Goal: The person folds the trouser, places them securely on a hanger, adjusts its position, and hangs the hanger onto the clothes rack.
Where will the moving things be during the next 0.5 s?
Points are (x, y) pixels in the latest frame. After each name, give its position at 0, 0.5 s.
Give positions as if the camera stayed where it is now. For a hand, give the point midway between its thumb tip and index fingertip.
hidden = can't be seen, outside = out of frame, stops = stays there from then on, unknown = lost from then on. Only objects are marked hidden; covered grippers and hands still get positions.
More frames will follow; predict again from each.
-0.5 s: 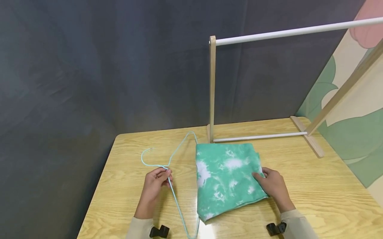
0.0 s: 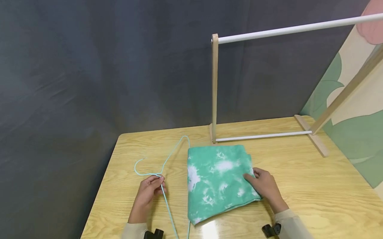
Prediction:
light teal wire hanger: (169, 179) (178, 182)
left hand: (169, 179) (178, 184)
right hand: (249, 173) (251, 164)

